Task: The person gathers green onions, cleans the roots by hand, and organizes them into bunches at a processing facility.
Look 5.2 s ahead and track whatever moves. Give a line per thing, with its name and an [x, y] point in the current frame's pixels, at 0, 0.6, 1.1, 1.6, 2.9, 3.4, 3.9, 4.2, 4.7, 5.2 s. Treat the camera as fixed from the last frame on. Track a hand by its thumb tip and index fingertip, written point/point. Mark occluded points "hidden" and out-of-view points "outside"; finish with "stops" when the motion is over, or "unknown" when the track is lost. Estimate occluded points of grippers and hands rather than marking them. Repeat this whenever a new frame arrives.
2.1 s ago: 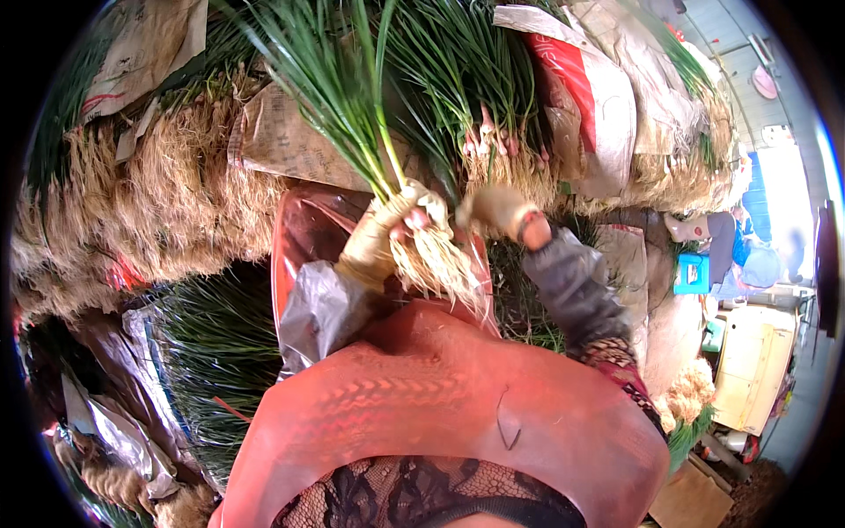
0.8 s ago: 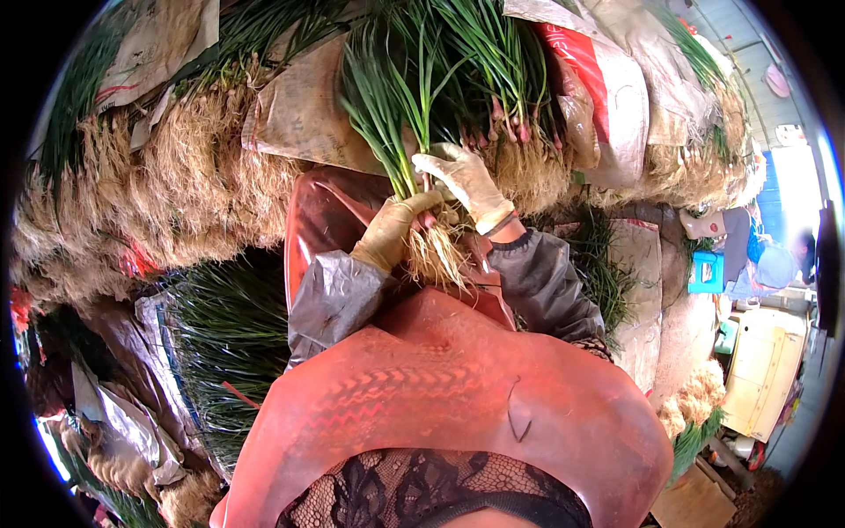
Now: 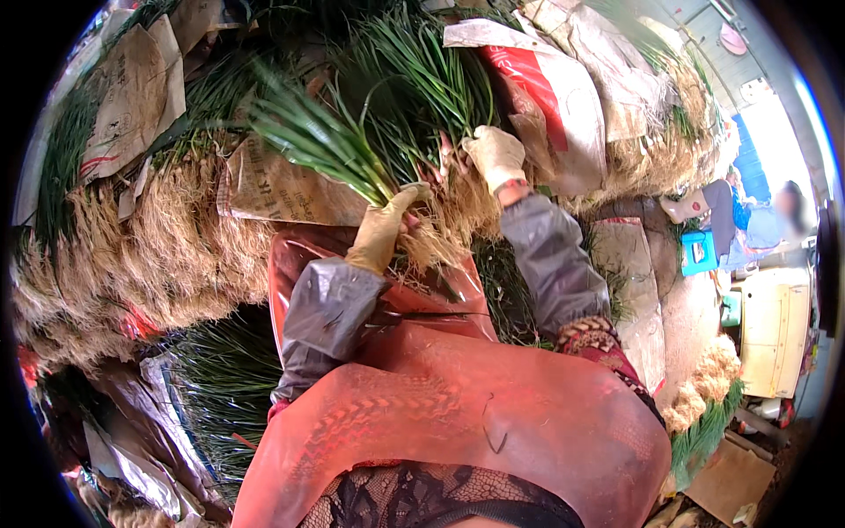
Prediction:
bunch of green onions: [375, 185] [395, 180] [391, 213] [382, 225] [335, 193] [359, 201] [321, 231] [314, 220] [376, 221] [376, 233]
left hand: [415, 190]/[425, 192] [436, 195]/[436, 204] [403, 227]/[418, 230] [394, 239]/[402, 246] [364, 198]/[377, 202] [387, 205]/[399, 203] [338, 240]/[352, 224] [341, 224]/[367, 216] [409, 226]/[421, 231] [400, 240]/[421, 248]
right hand: [459, 143]/[474, 146] [415, 161]/[426, 161] [516, 209]/[532, 200] [428, 210]/[417, 207] [446, 164]/[462, 150] [439, 183]/[441, 177] [411, 169]/[420, 157] [469, 105]/[467, 115] [431, 202]/[431, 197] [433, 199]/[432, 199]

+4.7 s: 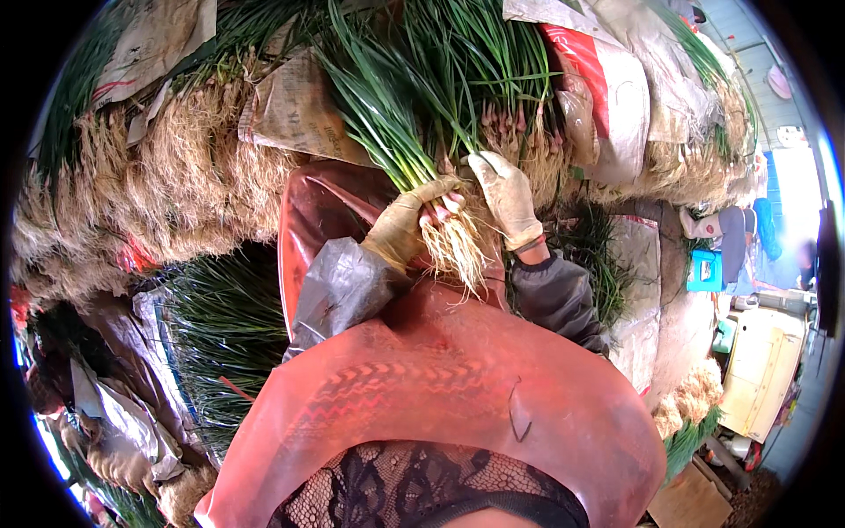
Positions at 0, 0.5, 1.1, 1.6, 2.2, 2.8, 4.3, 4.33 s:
bunch of green onions: [413, 169] [412, 182] [420, 190] [423, 193] [425, 189] [363, 42] [302, 192] [294, 198]
left hand: [447, 181]/[459, 188] [437, 193]/[456, 205] [450, 206]/[455, 213] [448, 203]/[453, 216] [437, 212]/[446, 221] [347, 29]/[382, 25] [324, 211]/[345, 192] [313, 220]/[333, 200]
right hand: [473, 161]/[472, 157] [474, 159]/[472, 158] [519, 136]/[508, 142] [496, 117]/[498, 115] [446, 203]/[445, 192] [506, 155]/[515, 155] [500, 175]/[513, 164] [491, 165]/[501, 148]

